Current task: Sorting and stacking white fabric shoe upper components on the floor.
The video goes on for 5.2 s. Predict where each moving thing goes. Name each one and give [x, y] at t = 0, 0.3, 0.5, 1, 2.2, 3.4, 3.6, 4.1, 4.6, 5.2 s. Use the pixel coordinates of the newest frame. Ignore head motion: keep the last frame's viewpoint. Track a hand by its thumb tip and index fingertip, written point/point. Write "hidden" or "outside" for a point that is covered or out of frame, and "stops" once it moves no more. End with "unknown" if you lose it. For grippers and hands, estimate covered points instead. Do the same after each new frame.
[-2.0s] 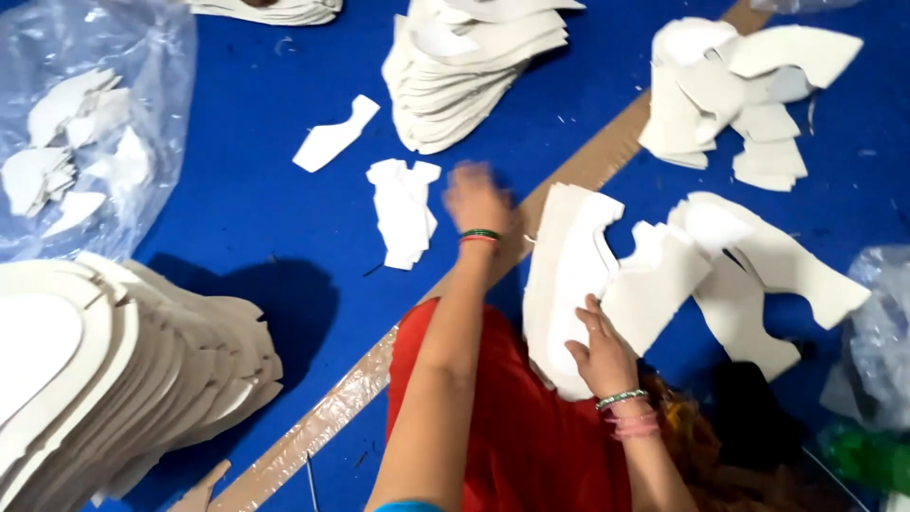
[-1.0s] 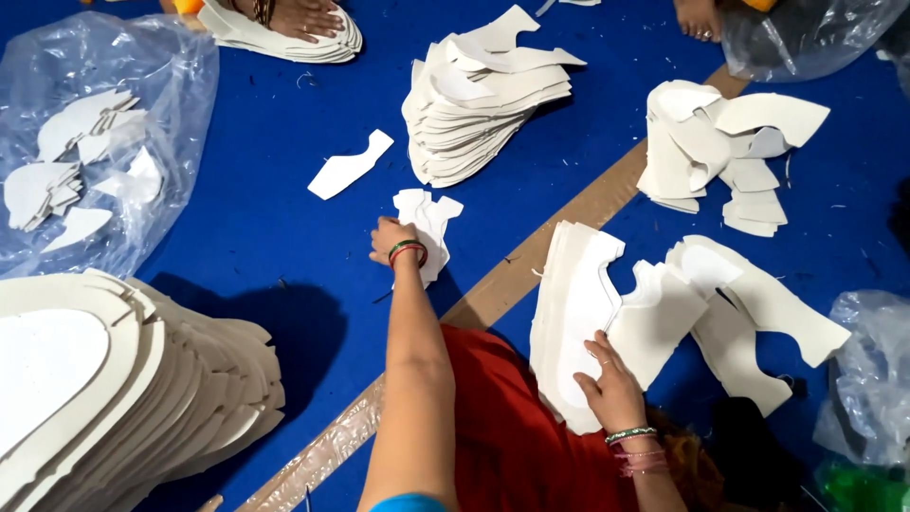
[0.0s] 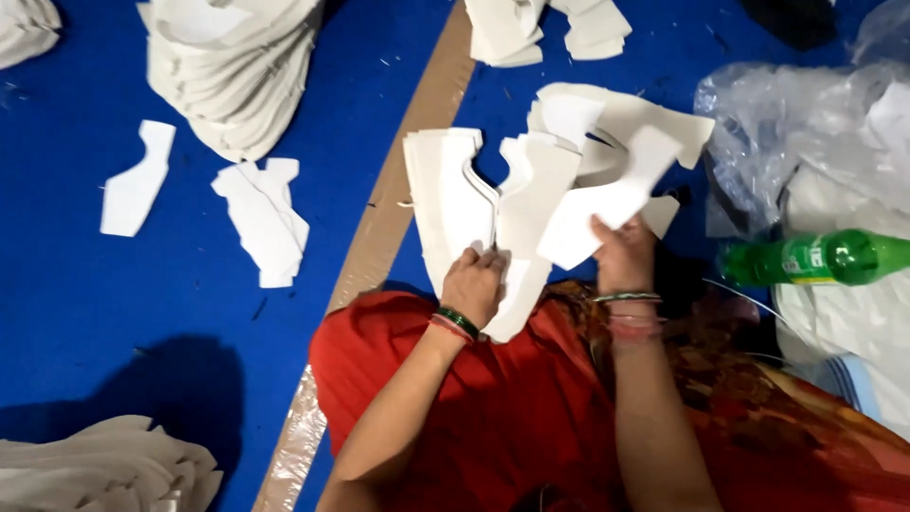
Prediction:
white fabric side panel: [604, 206] [544, 218] [538, 216] [535, 218] [526, 210] [517, 205] [519, 214] [535, 199] [517, 326] hidden
cream U-shaped shoe upper: [604, 117] [604, 117] [604, 117] [604, 117] [604, 117] [604, 117] [604, 117] [608, 136] [583, 199] [499, 259]
left hand: [496, 279]/[506, 259] [499, 290]/[510, 270] [496, 288]/[508, 271] [497, 290]/[508, 271] [522, 318]/[512, 255] [522, 316]/[511, 255] [518, 314]/[508, 258] [552, 263]/[541, 214] [460, 153]/[532, 167] [473, 243]/[415, 211]
right hand: [592, 218]/[599, 197] [542, 224]/[546, 211] [540, 225]/[542, 211] [539, 225]/[543, 212] [553, 176]/[559, 174] [527, 167]/[535, 159] [534, 158]/[542, 153] [580, 182]/[594, 163] [630, 212]/[621, 214] [572, 238]/[584, 230]

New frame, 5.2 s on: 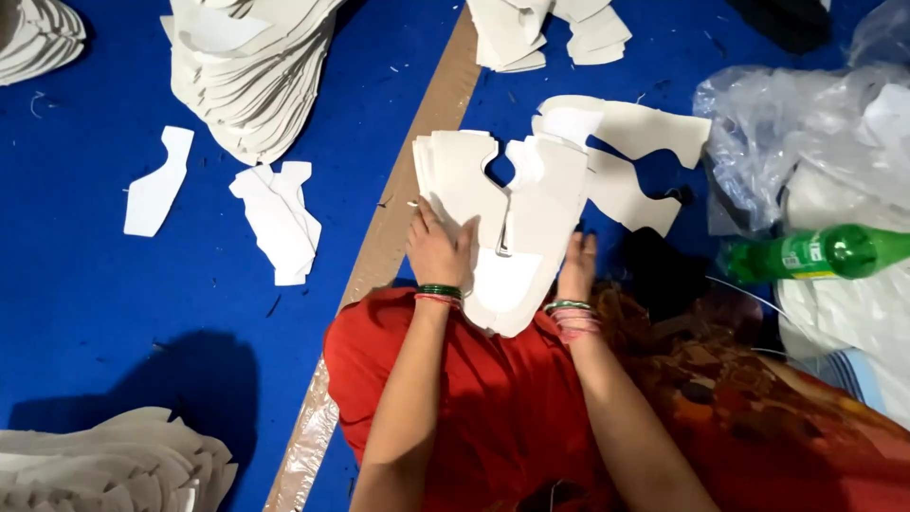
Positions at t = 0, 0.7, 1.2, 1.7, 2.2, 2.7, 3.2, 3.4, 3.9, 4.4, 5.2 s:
cream U-shaped shoe upper: [505, 249] [538, 231] stops
white fabric side panel: hidden [295, 223] [550, 241] [430, 177] [477, 203] [482, 201] [478, 218] [480, 213] [477, 219] stops
left hand: [479, 234]/[422, 204] [309, 218]/[276, 228] [530, 278]/[528, 226] [435, 190]/[421, 179] [476, 222]/[468, 212] [480, 221]/[469, 216] [476, 217]/[471, 208] [475, 211]/[469, 204] [465, 159]/[452, 144] [456, 166]/[449, 153] [286, 241]/[246, 252]
right hand: [577, 229]/[587, 222] [569, 230]/[597, 209] [554, 223]/[539, 209] [503, 281]/[507, 252] [498, 286]/[502, 269] [496, 285]/[500, 246] [493, 295]/[492, 262] [493, 296]/[491, 262] [497, 299]/[495, 265] [493, 301]/[492, 266] [504, 308]/[504, 270]

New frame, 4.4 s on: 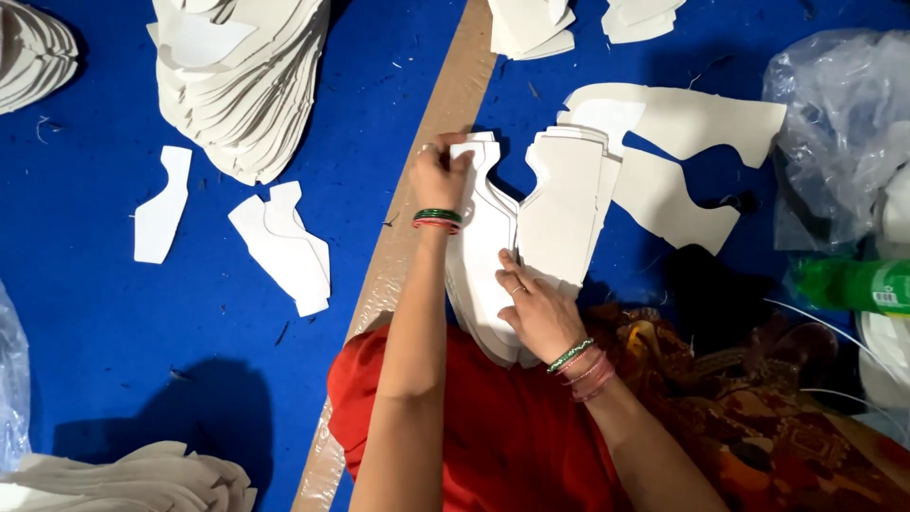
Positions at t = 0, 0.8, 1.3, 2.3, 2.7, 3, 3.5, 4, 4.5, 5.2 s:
white fabric side panel: hidden [289, 268] [291, 265] [534, 212] [595, 256] [558, 256] [547, 251] [546, 245] [555, 247] [552, 229]
white fabric side panel: hidden hidden hidden [430, 308] [391, 305] stops
left hand: [467, 155]/[459, 139] [289, 238]/[252, 250] [288, 233]/[259, 239] [422, 322]/[418, 265] [539, 316]/[526, 288] [534, 328]/[526, 297] [520, 330]/[523, 303] [527, 318]/[534, 279] [527, 324]/[535, 290] [532, 321]/[537, 288]
right hand: [503, 314]/[503, 274] [514, 322]/[515, 281] [516, 317]/[513, 274] [548, 202]/[562, 176] [611, 251]/[634, 207] [584, 259]/[592, 217] [583, 256]/[592, 213] [576, 256]/[582, 216] [597, 197]/[603, 184] [593, 186]/[600, 167]

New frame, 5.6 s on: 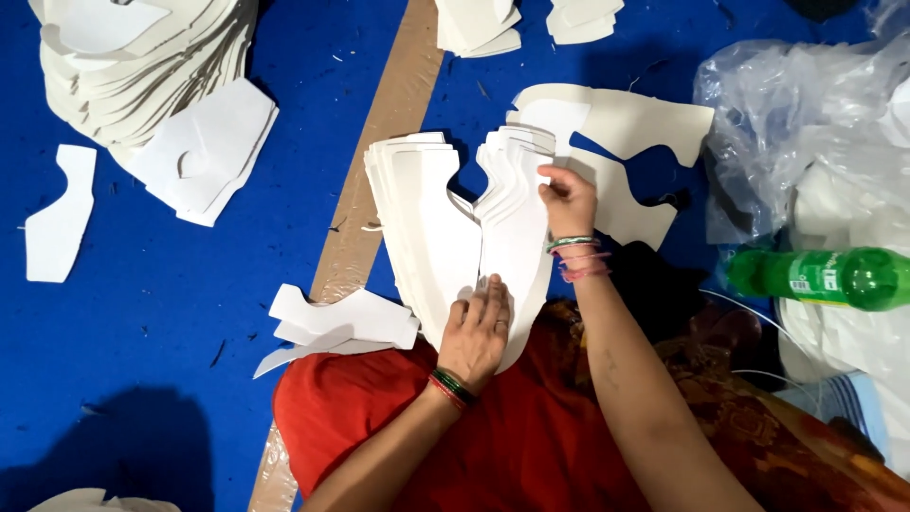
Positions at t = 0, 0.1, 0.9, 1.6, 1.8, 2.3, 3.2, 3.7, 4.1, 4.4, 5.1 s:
white fabric side panel: [516, 235] [510, 242] [527, 262] [527, 262] [527, 262] hidden hidden hidden hidden hidden hidden
cream U-shaped shoe upper: [590, 117] [590, 117] [604, 117] [495, 350] [454, 331] [473, 302] [450, 293] stops
white fabric side panel: [348, 314] [348, 314] [348, 314] [348, 314] [348, 314] [348, 314] [365, 317] [474, 280] [627, 233] [558, 266] [538, 258]
white fabric side panel: [301, 353] [301, 353] [301, 353] [301, 353] [301, 353] [301, 353] [301, 353] [357, 287] [286, 325] stops
left hand: [496, 324]/[499, 291] [496, 324]/[499, 290] [552, 313]/[528, 252] [472, 347]/[470, 305] [450, 277]/[437, 250] [430, 250]/[392, 227] [317, 284]/[304, 272] [363, 289]/[343, 272] [454, 292]/[456, 281] [498, 331]/[495, 316] [496, 346]/[495, 335]
right hand: [540, 186]/[540, 169] [526, 185]/[530, 171] [616, 153]/[622, 136] [538, 330]/[527, 322] [553, 218]/[554, 178] [524, 280]/[549, 245] [476, 323]/[479, 295] [464, 294]/[442, 266] [624, 248]/[629, 226] [575, 268]/[578, 242] [541, 261]/[549, 240]

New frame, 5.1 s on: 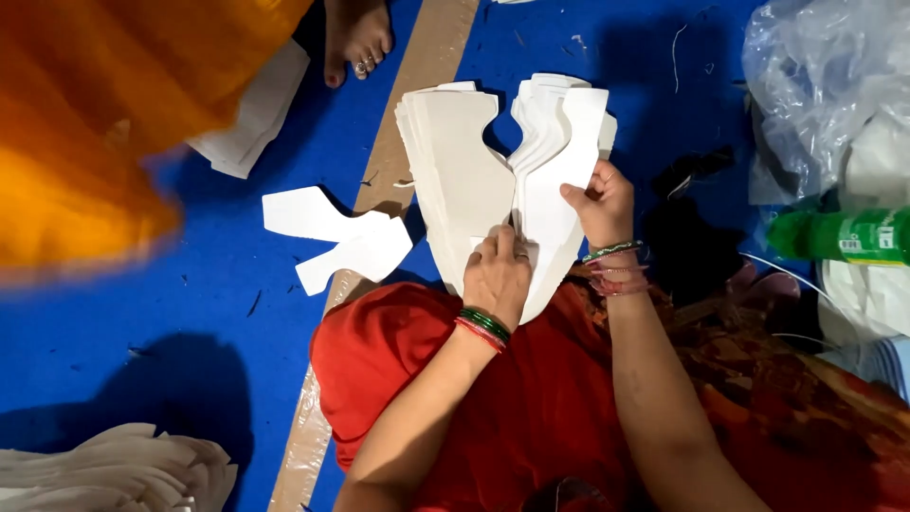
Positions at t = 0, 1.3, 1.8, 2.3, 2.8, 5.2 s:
white fabric side panel: [559, 185] [547, 175] [543, 186] [530, 185] [531, 183] hidden
white fabric side panel: [310, 216] [310, 216] [310, 216] [310, 216] [310, 216] [238, 171]
left hand: [513, 268]/[512, 258] [522, 268]/[527, 243] [514, 273]/[519, 245] [510, 276]/[516, 250] [511, 266]/[524, 243] [264, 198]/[240, 184]
right hand: [562, 186]/[571, 164] [556, 152]/[568, 128] [561, 135]/[572, 128] [547, 135]/[553, 112] [565, 123]/[574, 97] unknown

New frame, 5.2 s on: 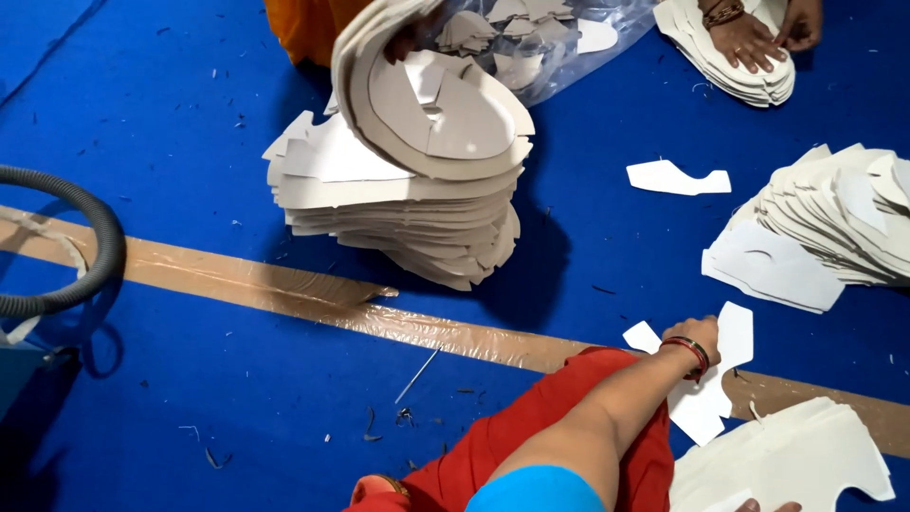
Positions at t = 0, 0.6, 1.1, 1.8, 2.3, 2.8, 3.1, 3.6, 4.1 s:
white fabric side panel: [734, 338] [738, 344] [735, 341] [738, 339] [713, 293] [736, 363] stops
white fabric side panel: [694, 402] [694, 402] [694, 402] [694, 402] [671, 407] [693, 410] stops
white fabric side panel: [673, 178] [673, 178] [673, 178] [673, 178] [673, 178] [673, 178] [663, 205] [663, 206] [704, 302]
left hand: [710, 353]/[707, 331] [713, 360]/[708, 341] [717, 358]/[705, 332] [702, 346]/[712, 331] [669, 302]/[677, 286] [661, 241]/[659, 221] [638, 213]/[631, 183] [624, 200]/[622, 196] [685, 321]/[687, 300]

